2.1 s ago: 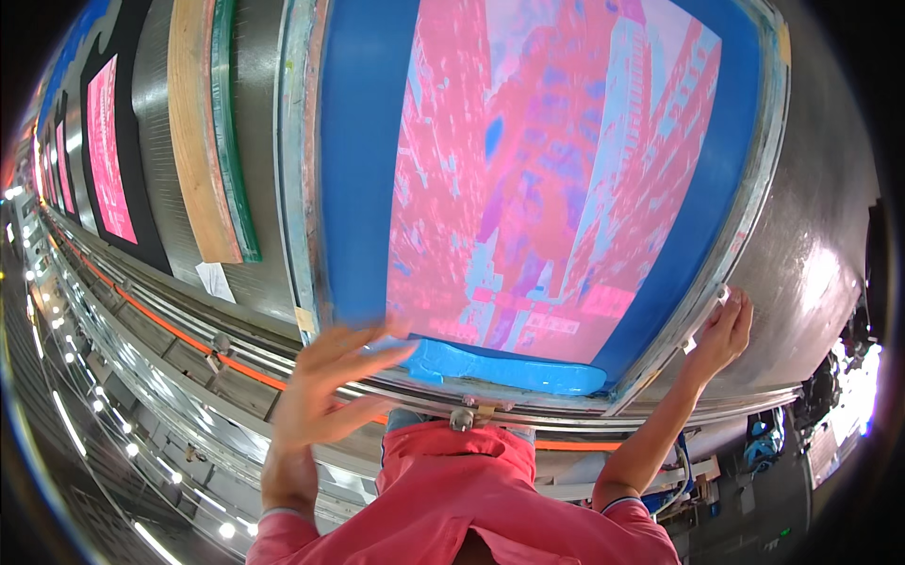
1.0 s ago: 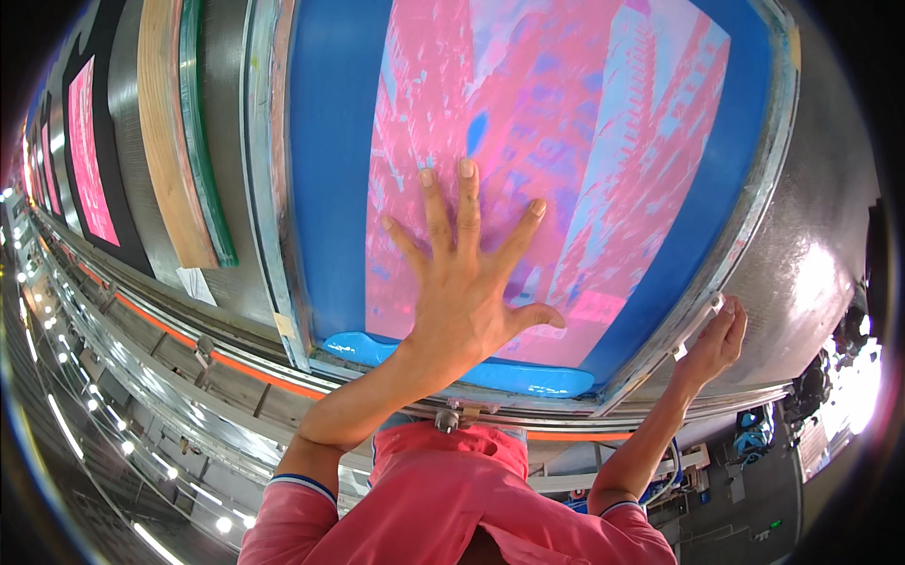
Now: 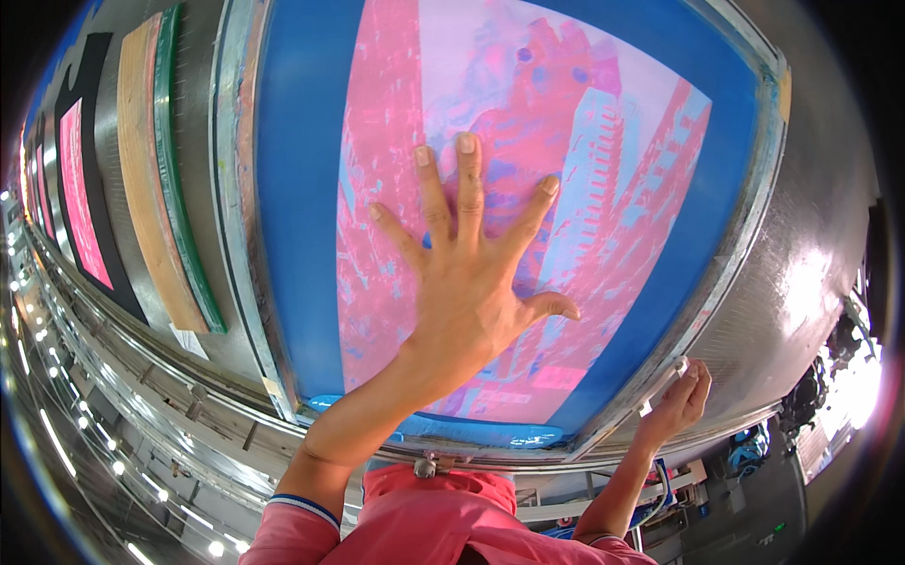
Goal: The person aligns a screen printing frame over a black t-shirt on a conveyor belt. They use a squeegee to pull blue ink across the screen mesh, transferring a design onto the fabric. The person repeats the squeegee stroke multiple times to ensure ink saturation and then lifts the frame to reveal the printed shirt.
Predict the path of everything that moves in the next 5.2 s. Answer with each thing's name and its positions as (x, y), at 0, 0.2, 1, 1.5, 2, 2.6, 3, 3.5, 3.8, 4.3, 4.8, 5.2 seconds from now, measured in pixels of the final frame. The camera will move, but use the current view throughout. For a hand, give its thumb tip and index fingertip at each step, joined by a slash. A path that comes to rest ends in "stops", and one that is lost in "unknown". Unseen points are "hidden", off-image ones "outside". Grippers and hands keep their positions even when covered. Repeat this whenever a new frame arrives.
blue mesh screen printing frame: (495, 212) (495, 203) (493, 201) (492, 199) (492, 199) (483, 203) (478, 235) (487, 232) (489, 228) (496, 230) (507, 231) (511, 226)
left hand: (571, 311)/(552, 188) (575, 323)/(551, 192) (612, 213)/(593, 74) (607, 214)/(590, 74) (603, 211)/(588, 72) (590, 161)/(557, 53) (472, 367)/(460, 299) (486, 438)/(486, 381) (480, 437)/(487, 381) (481, 456)/(470, 388) (466, 441)/(456, 380) (465, 439)/(459, 380)

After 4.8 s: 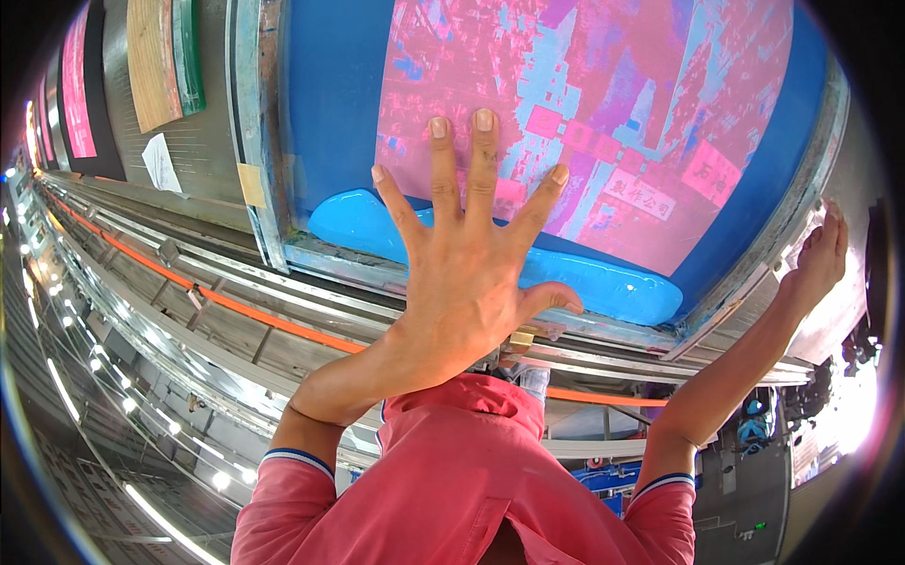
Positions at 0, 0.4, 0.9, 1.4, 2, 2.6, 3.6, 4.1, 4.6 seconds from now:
blue mesh screen printing frame: (580, 78) (585, 73) (592, 53) (591, 32) (587, 42) (618, 47) (605, 36) stops
left hand: (560, 301)/(563, 174) (559, 297)/(568, 173) (581, 299)/(543, 135) (651, 163)/(637, 7) unknown
right hand: (832, 207)/(828, 198) (832, 211)/(826, 200) (829, 215)/(823, 203) (828, 218)/(818, 206) (825, 225)/(812, 216) (825, 224)/(816, 212) (390, 193)/(414, 118) (577, 303)/(610, 257) (311, 403)/(287, 383)

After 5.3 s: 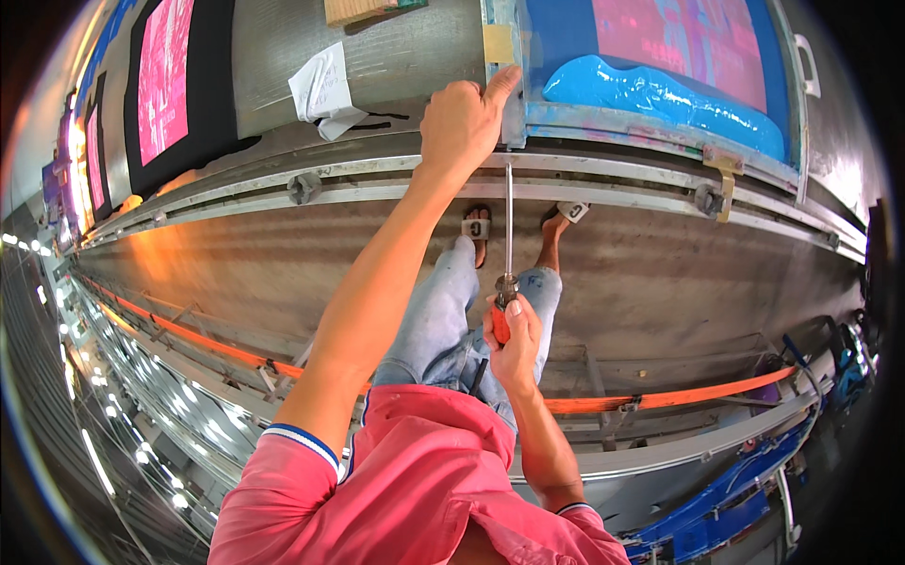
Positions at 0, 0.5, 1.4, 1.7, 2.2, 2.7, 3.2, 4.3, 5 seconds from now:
blue mesh screen printing frame: (665, 42) (664, 62) (663, 69) (666, 75) (739, 36) (758, 38) (750, 28) outside outside
red-handled screwdriver: (508, 275) (500, 268) (491, 257) (486, 257) (695, 307) (734, 271) (736, 270) (740, 288) (751, 342)
left hand: (519, 68)/(482, 124) (512, 58)/(482, 120) (516, 71)/(474, 119) (508, 66)/(478, 102) (675, 125)/(681, 94) (763, 209)/(778, 177) (766, 211)/(779, 177) (762, 212)/(775, 177) (648, 310)/(649, 275)
right hand: (514, 300)/(490, 301) (511, 290)/(482, 294) (482, 284)/(474, 288) (476, 290)/(469, 289) (684, 329)/(682, 315) (736, 297)/(727, 286) (740, 294)/(730, 283) (744, 308)/(736, 305) (774, 326)/(772, 300)

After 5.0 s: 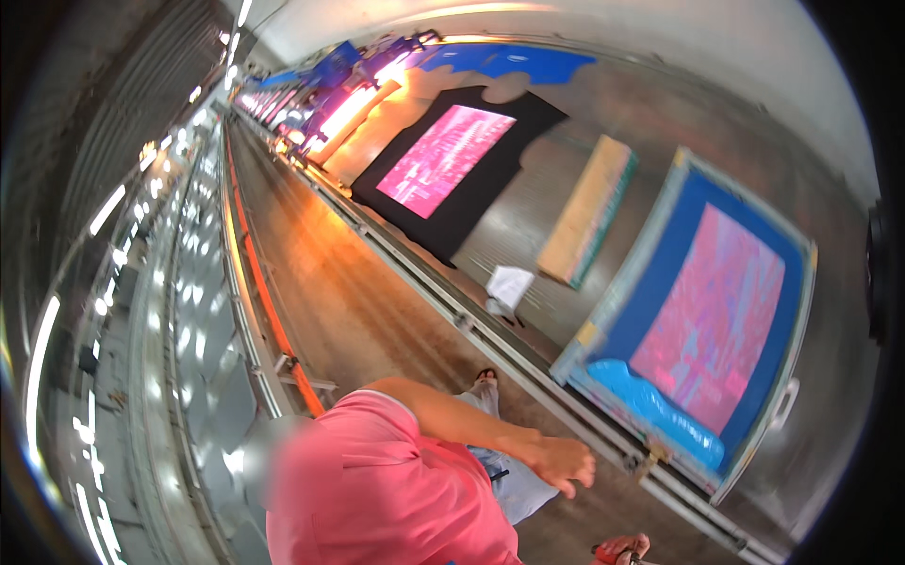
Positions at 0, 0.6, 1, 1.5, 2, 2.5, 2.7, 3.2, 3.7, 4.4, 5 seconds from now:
blue mesh screen printing frame: (707, 318) (707, 318) (707, 318) (707, 318) (707, 318) (707, 318) (707, 318) (720, 324) (719, 323) (708, 334) (706, 342)
red-handled screwdriver: (611, 555) (418, 224) (329, 219) (300, 173) (358, 288) (541, 390) (705, 447) (806, 402) stops
left hand: (563, 498)/(577, 483) (328, 296)/(327, 291) (339, 362)/(338, 370) (343, 386)/(350, 390) (286, 317)/(289, 320) (425, 231)/(433, 231) (542, 243)/(546, 241) (652, 259)/(630, 237) (644, 258)/(629, 237) (673, 293)/(666, 264) unknown
right hand: (633, 553)/(642, 540) (407, 223)/(409, 224) (322, 221)/(321, 218) (292, 177)/(293, 178) (360, 298)/(358, 301) (546, 361)/(562, 349) (703, 432)/(711, 408) (797, 397)/(806, 390) (793, 400)/(793, 404) stops

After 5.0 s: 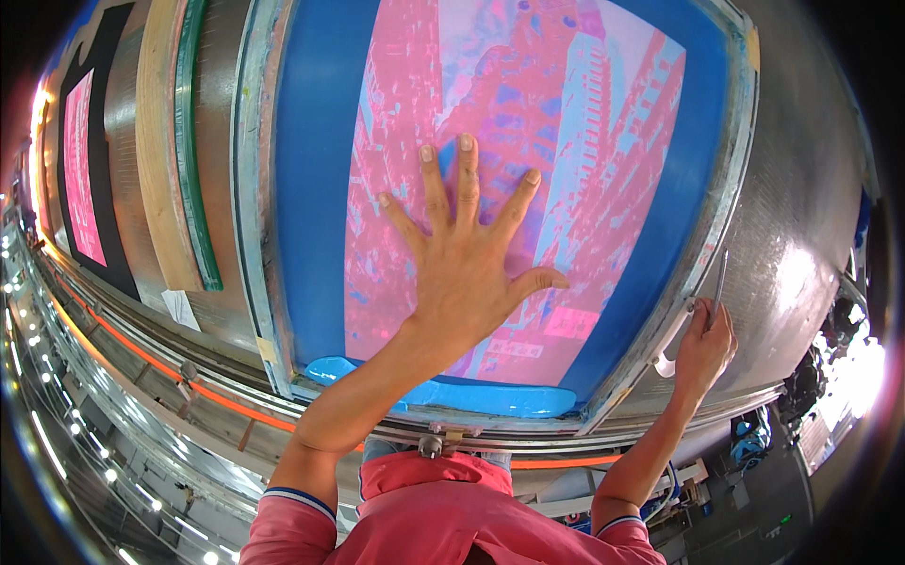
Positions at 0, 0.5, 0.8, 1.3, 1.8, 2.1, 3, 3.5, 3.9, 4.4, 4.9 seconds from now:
blue mesh screen printing frame: (506, 191) (499, 193) (496, 186) (505, 164) (503, 154) (497, 151) (498, 154) (496, 154) (494, 153) (506, 145) (511, 140)
red-handled screwdriver: (714, 308) (713, 306) (707, 307) (698, 312) (695, 329) (696, 334) (698, 332) (697, 334) (693, 334) (685, 335) (683, 334)
right hand: (704, 304)/(702, 305) (703, 305)/(702, 305) (700, 308)/(702, 308) (694, 318)/(696, 313) (692, 334)/(694, 320) (692, 336)/(693, 321) (697, 319)/(696, 321) (695, 323)/(695, 320) (691, 331)/(694, 321) stops

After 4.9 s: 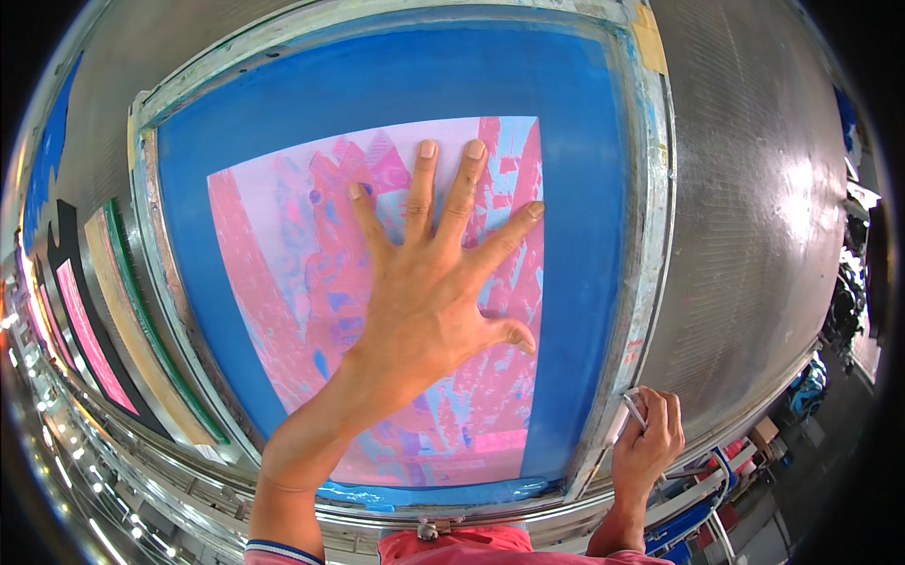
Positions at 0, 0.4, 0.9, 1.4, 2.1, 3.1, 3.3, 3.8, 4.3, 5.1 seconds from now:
blue mesh screen printing frame: (396, 290) (395, 299) (409, 289) (428, 282) (439, 322) (442, 319) (442, 316) (450, 317) (476, 286) (488, 275)
red-handled screwdriver: (636, 414) (642, 411) (652, 401) (658, 395) (689, 332) (693, 308) (697, 304) (699, 300) (713, 291) (706, 307)
left hand: (515, 345)/(534, 213) (531, 311)/(521, 173) (517, 327)/(471, 165) (396, 275)/(314, 163) (331, 431)/(297, 383) (460, 499)/(423, 458) (462, 494)/(414, 452) (469, 486)/(423, 443) (440, 514)/(384, 471) (417, 496)/(355, 450)
right hand: (643, 406)/(646, 392) (643, 404)/(646, 394) (651, 403)/(653, 392) (654, 395)/(658, 389) (667, 346)/(672, 337) (679, 321)/(689, 307) (681, 321)/(691, 304) (683, 318)/(695, 307) (698, 305)/(709, 294) (692, 323)/(701, 318)

